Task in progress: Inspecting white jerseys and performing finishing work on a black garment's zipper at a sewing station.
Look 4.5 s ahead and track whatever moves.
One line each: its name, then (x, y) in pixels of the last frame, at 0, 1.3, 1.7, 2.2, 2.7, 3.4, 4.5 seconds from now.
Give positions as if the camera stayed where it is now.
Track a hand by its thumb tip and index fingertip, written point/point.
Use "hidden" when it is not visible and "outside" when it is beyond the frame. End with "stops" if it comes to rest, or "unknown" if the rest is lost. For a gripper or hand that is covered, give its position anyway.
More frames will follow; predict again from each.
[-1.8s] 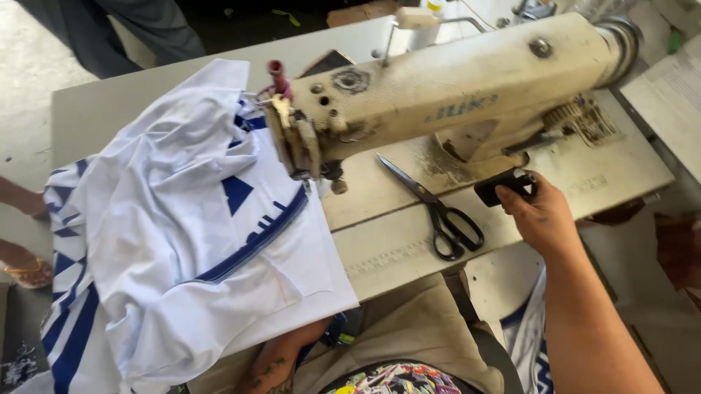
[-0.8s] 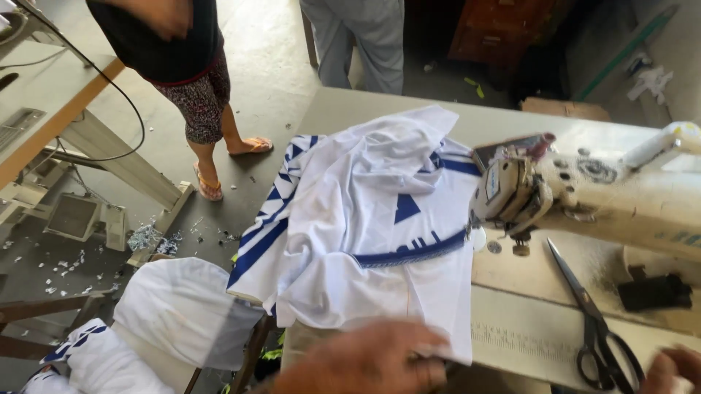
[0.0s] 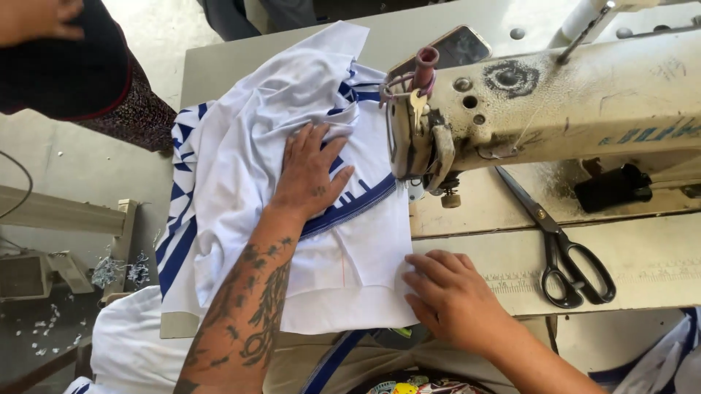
white jersey with blue trim: (290, 192) (299, 205) (303, 209) (302, 209) (299, 194) (293, 201) (302, 223)
left hand: (349, 169)/(345, 138) (288, 289)/(283, 279) (294, 320)/(285, 316) (347, 252)/(337, 249) (353, 240)/(343, 239) (404, 296)/(401, 250) (405, 319)/(400, 312)
right hand: (413, 293)/(408, 273) (402, 278)/(395, 272) (415, 295)/(413, 290) (420, 310)/(421, 307) (419, 320)/(425, 314) (512, 260)/(518, 249) (437, 326)/(432, 318)

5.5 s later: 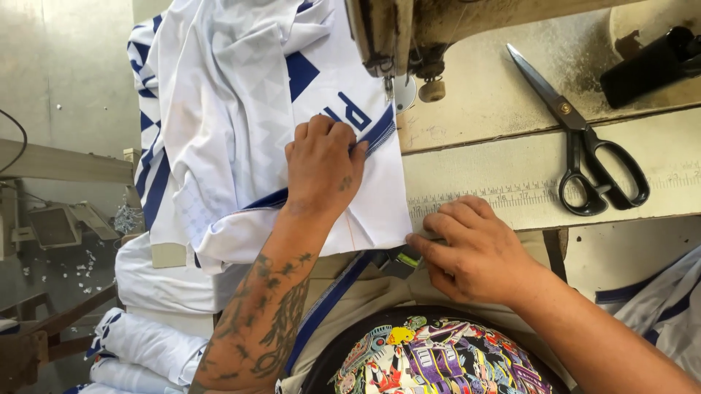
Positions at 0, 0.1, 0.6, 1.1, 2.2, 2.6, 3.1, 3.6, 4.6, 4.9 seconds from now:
white jersey with blue trim: (274, 126) (274, 124) (272, 127) (265, 145) (267, 125) (266, 127) (265, 119) (270, 121) (260, 136) (261, 137)
left hand: (360, 148)/(347, 146) (356, 145)/(348, 149) (376, 196)/(371, 188) (398, 246)/(388, 243) (409, 204)/(390, 149) (404, 195)/(388, 139) (393, 186)/(381, 133) (378, 114)/(370, 77) (376, 102)/(372, 62) (377, 102)/(372, 64)
right hand: (424, 253)/(414, 242) (425, 254)/(414, 243) (418, 247)/(412, 242) (414, 241)/(410, 236) (404, 244)/(405, 244) (405, 248)/(404, 244) (402, 178)/(389, 124) (402, 190)/(386, 123) (429, 104)/(445, 94) (436, 108)/(440, 92)

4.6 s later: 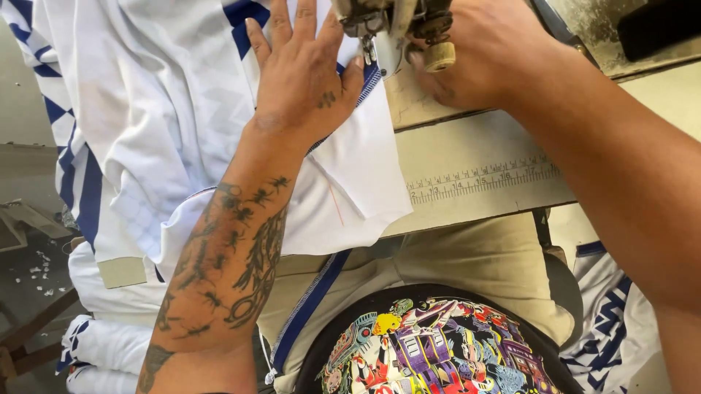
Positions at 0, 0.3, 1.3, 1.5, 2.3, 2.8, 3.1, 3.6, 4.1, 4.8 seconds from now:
white jersey with blue trim: (214, 115) (214, 116) (210, 93) (208, 95) (209, 80) (210, 75) (209, 110) (212, 110) (220, 98) (222, 90)
black-handled scissors: (577, 46) (577, 46) (577, 46) (577, 46) (450, 127) (565, 57) (564, 46) stops
left hand: (354, 61)/(344, 7) (355, 60)/(345, 10) (355, 56)/outside (353, 49)/outside (326, 23)/outside (354, 127)/(355, 96) (371, 200)/(377, 178) (371, 201)/(389, 199) (294, 133)/(269, 141) (279, 135)/(270, 140)
right hand: (417, 60)/(436, 46) (426, 65)/(430, 44) (403, 96)/(402, 42) (487, 105)/(487, 54) (459, 151)/(440, 120) (552, 118)/(560, 70) (515, 144)/(518, 92) (420, 235)/(407, 199) (421, 245)/(407, 199) (411, 250)/(404, 204)

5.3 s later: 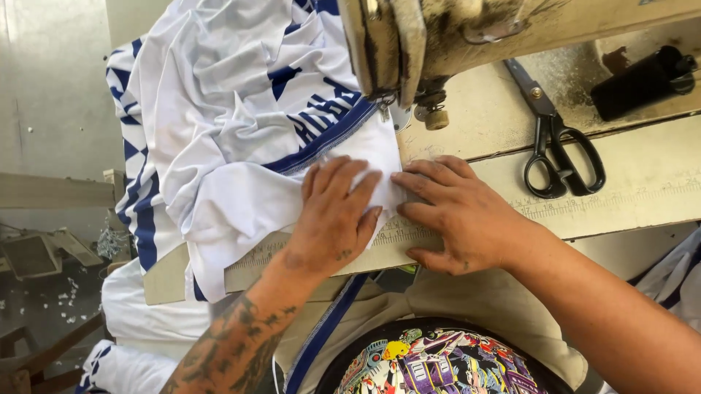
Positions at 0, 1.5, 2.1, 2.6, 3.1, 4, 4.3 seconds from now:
white jersey with blue trim: (257, 142) (250, 145) (251, 144) (253, 138) (250, 138) (240, 108) (234, 118)
left hand: (376, 204)/(373, 173) (364, 213)/(384, 202) (362, 214)/(388, 212) (370, 211)/(383, 204) (363, 174)/(361, 177) (378, 153)/(376, 112) (364, 170)/(377, 165)
right hand: (411, 253)/(403, 213) (402, 206)/(408, 209) (422, 216)/(406, 191) (417, 252)/(400, 211) (417, 255)/(403, 213) (412, 209)/(394, 168) (416, 208)/(393, 162)

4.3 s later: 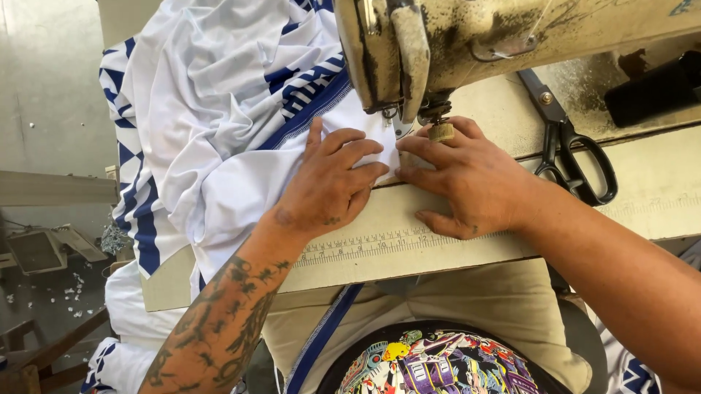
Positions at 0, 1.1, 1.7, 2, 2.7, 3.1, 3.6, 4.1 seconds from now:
white jersey with blue trim: (235, 126) (238, 104) (219, 93) (220, 94) (223, 108) (198, 135) (209, 160) (209, 144)
black-handled scissors: (556, 118) (556, 118) (556, 118) (556, 118) (556, 118) (554, 129) (375, 280) (499, 243)
left hand: (369, 179)/(383, 173) (366, 158)/(384, 151) (354, 132)/(371, 128) (363, 117)/(365, 102) (347, 125)/(339, 86) (289, 157)/(274, 119) (305, 190)/(297, 152) (351, 118)/(333, 96)
right hand: (422, 219)/(399, 171) (422, 195)/(400, 145) (436, 198)/(423, 143) unknown

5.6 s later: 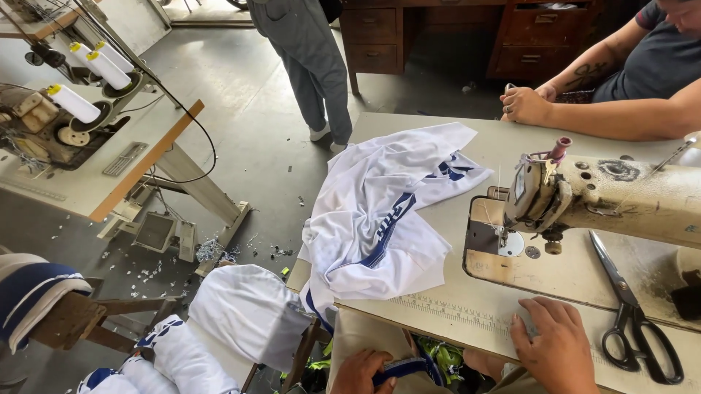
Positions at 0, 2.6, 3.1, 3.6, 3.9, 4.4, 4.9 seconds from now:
black and yellow garment: hidden hidden (304, 32) (346, 148) (392, 211) (420, 201) (419, 164)
blue fabric strip: (405, 367) hidden hidden (378, 391) stops
left hand: (397, 376)/(392, 360) (352, 16)/outside (284, 17)/(280, 4) (243, 94)/(222, 63) (346, 197)/(324, 170) (389, 161)/(402, 145) (392, 200)/(368, 164)

